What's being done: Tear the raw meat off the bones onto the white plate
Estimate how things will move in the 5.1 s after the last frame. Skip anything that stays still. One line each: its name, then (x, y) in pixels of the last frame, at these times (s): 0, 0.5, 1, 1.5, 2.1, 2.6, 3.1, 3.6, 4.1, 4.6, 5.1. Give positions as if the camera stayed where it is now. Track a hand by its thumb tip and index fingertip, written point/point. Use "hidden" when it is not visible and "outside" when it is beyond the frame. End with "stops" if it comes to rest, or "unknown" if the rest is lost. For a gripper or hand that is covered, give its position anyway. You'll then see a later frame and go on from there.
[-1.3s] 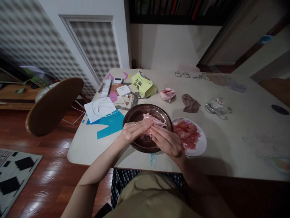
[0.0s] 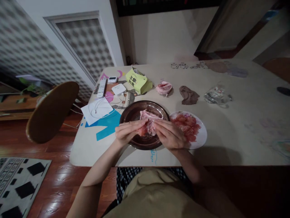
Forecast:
pink raw meat piece with pale membrane: (146, 130) (144, 125) (143, 122) (144, 121) (145, 122) (145, 120) (145, 122) (145, 125) (144, 125) (146, 127) (147, 129)
left hand: (141, 132)/(145, 124) (136, 124)/(138, 118) (140, 126)/(137, 117) (144, 127)/(140, 110) (144, 126)/(145, 119) (143, 124)/(143, 115) (145, 126)/(146, 115) (143, 127)/(147, 116) (142, 125)/(146, 114) (140, 127)/(147, 118) (141, 130)/(150, 124)
right hand: (156, 127)/(151, 123) (157, 126)/(153, 122) (147, 129)/(147, 123) (151, 126)/(150, 121) (154, 122)/(152, 116) (152, 122)/(150, 118) (150, 124)/(148, 119) (149, 126)/(147, 121) (150, 125)/(147, 120) (151, 125)/(148, 122) (152, 127)/(149, 125)

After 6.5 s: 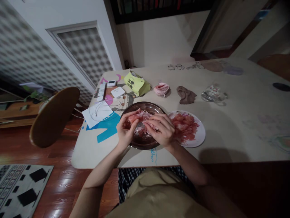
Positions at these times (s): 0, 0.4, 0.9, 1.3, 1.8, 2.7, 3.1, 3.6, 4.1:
pink raw meat piece with pale membrane: (141, 117) (141, 118) (141, 119) (141, 119) (143, 122) (144, 122) (150, 120) (143, 123) (145, 123)
small red meat morsel: hidden hidden hidden hidden hidden (139, 124) (136, 120) (177, 114) (188, 121)
left hand: (138, 120)/(137, 112) (138, 120)/(136, 111) (141, 122)/(138, 116) (140, 122)/(136, 115) (141, 125)/(143, 115) (139, 125)/(143, 117) (137, 121)/(138, 115) (176, 117)/(183, 115) (176, 118)/(187, 113)
right hand: (146, 122)/(145, 122) (149, 121)/(145, 122) (147, 123)/(145, 118) (147, 122)/(144, 119) (149, 122)/(144, 114) (151, 122)/(144, 118) (156, 119)/(149, 113) (145, 128)/(137, 127) (146, 125)/(139, 123)

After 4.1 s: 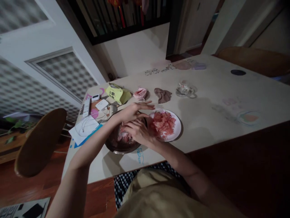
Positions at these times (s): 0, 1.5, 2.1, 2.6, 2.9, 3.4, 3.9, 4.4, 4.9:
pink raw meat piece with pale membrane: (126, 128) (120, 123) (119, 124) (120, 123) (118, 124) (120, 126) (120, 127) (121, 130) (119, 128)
left hand: (149, 118)/(156, 112) (123, 127)/(120, 121) (122, 128)/(119, 124) (123, 127)/(119, 125) (121, 127)/(117, 123) (123, 128)/(121, 123) (123, 128)/(122, 123) (123, 129)/(124, 127) (124, 130)/(121, 122)
right hand: (128, 129)/(121, 129) (127, 126)/(120, 123) (127, 127)/(119, 123) (128, 124)/(121, 123) (125, 127)/(118, 123) (127, 126)/(121, 124) (128, 128)/(119, 125) (128, 126)/(121, 124) (127, 130)/(119, 127)

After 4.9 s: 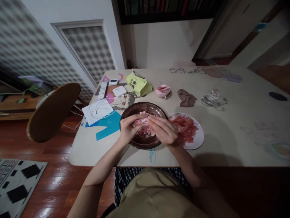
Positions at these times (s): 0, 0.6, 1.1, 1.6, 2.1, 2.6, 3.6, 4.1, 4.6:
pink raw meat piece with pale membrane: (143, 122) (142, 125) (145, 129) (145, 128) (150, 130) (151, 128) (142, 118) stops
left hand: (148, 125)/(147, 115) (144, 125)/(145, 113) (144, 132)/(151, 125) (145, 130)/(149, 125) (144, 133)/(152, 130) (143, 134)/(150, 130) (144, 123)/(142, 106) (146, 126)/(145, 112) (145, 129)/(143, 114)

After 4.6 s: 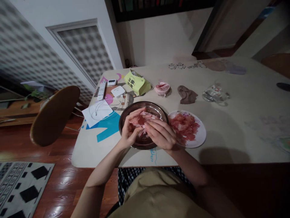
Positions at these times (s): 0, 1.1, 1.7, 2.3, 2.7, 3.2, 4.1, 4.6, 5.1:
pink raw meat piece with pale membrane: (139, 121) (141, 115) (142, 114) (143, 115) (144, 117) (145, 117) (146, 120) (149, 122) (149, 123)
left hand: (143, 129)/(140, 114) (143, 121)/(139, 107) (142, 118)/(140, 108) (144, 118)/(141, 110) (145, 122)/(142, 112) (145, 122)/(142, 114) (146, 123)/(145, 116) stops
right hand: (146, 129)/(143, 125) (147, 121)/(145, 116) (149, 119)/(146, 115) (151, 121)/(144, 116) (150, 124)/(144, 122) (147, 121)/(145, 120) (149, 124)/(147, 123) (154, 128)/(150, 127) (157, 121)/(155, 122)

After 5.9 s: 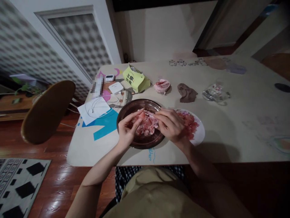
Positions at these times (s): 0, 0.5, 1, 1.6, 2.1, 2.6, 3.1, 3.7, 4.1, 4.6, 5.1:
pink raw meat piece with pale membrane: (145, 117) (145, 117) (146, 119) (147, 122) (151, 135) (151, 137) (148, 132) (145, 123) (145, 124) (141, 118) (139, 115)
left hand: (143, 119)/(143, 111) (145, 120)/(144, 112) (144, 122)/(144, 114) (145, 126)/(146, 119) (148, 134)/(151, 130) (144, 135)/(150, 135) (142, 129)/(147, 127) (149, 130)/(149, 112) (147, 127)/(151, 114) (140, 118)/(141, 107) (136, 111)/(136, 105)
right hand: (160, 117)/(152, 116) (152, 121)/(148, 119) (151, 125)/(147, 123) (152, 128)/(149, 128) unknown

